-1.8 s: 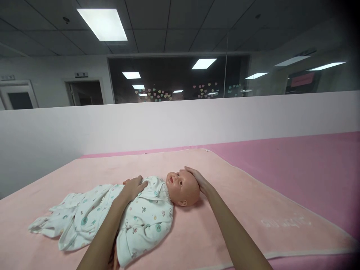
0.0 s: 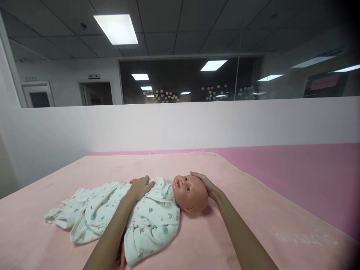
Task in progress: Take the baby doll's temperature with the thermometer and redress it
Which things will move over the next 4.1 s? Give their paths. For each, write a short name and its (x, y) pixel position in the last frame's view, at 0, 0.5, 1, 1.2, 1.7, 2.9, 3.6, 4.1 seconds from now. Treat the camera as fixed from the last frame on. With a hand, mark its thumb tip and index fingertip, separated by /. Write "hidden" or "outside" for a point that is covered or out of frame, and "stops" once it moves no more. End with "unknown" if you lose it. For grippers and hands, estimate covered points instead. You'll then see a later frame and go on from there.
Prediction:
left hand: (154, 181)/(148, 186) (154, 181)/(148, 186) (154, 181)/(148, 186) (154, 181)/(149, 185) (157, 186)/(162, 181) (152, 176)/(155, 173) (141, 172)/(148, 173) (138, 173)/(140, 178)
right hand: (191, 172)/(185, 180) (191, 168)/(185, 171) (185, 175)/(181, 166) (186, 174)/(183, 165) (193, 163)/(188, 165) (170, 175)/(164, 173) (174, 167)/(173, 166) (172, 169)/(172, 167)

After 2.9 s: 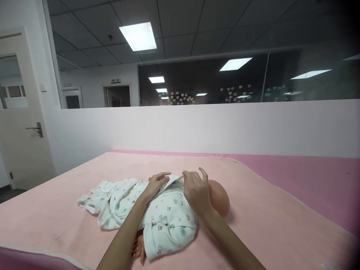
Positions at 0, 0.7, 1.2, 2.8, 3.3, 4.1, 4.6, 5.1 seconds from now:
glass thermometer with blue end: hidden (175, 171) (174, 173) (177, 175) (196, 197) (238, 245) stops
white patterned baby onesie: (155, 204) (153, 205) (153, 205) (153, 205) (155, 212) stops
left hand: (170, 178)/(172, 174) (159, 173)/(166, 174) (157, 173)/(159, 178) (161, 176)/(163, 176) (183, 196)/(186, 195) (179, 187)/(182, 186) (181, 192)/(183, 191) (179, 188)/(181, 187)
right hand: (188, 178)/(182, 176) (193, 171)/(192, 169) (192, 172)/(191, 171) (199, 173)/(195, 170) unknown

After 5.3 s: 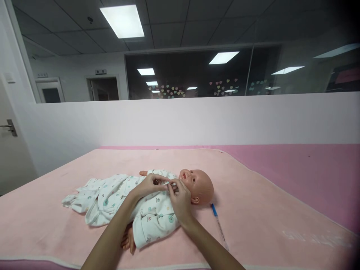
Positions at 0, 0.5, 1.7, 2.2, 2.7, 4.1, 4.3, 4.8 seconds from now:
left hand: (168, 187)/(171, 181) (169, 186)/(171, 181) (167, 184)/(167, 181) (156, 189)/(157, 187) (154, 192)/(157, 186) stops

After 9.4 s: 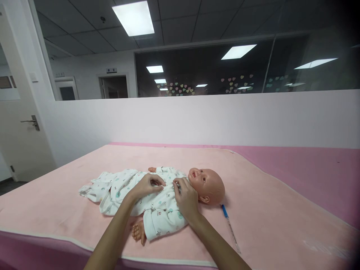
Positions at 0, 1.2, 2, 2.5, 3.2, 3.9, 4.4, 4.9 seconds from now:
white patterned baby onesie: (149, 199) (148, 198) (148, 199) (141, 195) (135, 199) stops
left hand: (164, 188)/(165, 186) (165, 191)/(165, 189) (164, 183)/(165, 186) (152, 179)/(155, 181) (150, 192)/(154, 187) (150, 191)/(152, 186) (150, 187)/(152, 187) (149, 191)/(150, 189)
right hand: (176, 183)/(174, 184) (174, 183)/(173, 184) (168, 187)/(169, 183) (154, 186)/(155, 186) (157, 184)/(158, 185) stops

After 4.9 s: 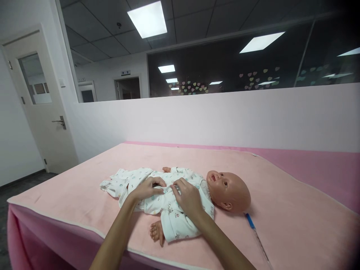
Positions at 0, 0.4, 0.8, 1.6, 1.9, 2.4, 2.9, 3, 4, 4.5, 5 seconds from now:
glass thermometer with blue end: (257, 237) (257, 237) (257, 237) hidden hidden (201, 150) (187, 165) (188, 166) (191, 167) (191, 169) (191, 172)
white patterned baby onesie: (157, 200) (157, 200) (157, 200) (171, 199) stops
left hand: (166, 192)/(166, 190) (167, 192)/(170, 187) (167, 192)/(168, 187) (161, 174)/(160, 172) (167, 157)/(169, 155) (179, 166)/(180, 164) (173, 163)/(172, 161) (174, 164)/(173, 161) (174, 166)/(174, 163) (175, 167)/(175, 166) (175, 169)/(174, 171)

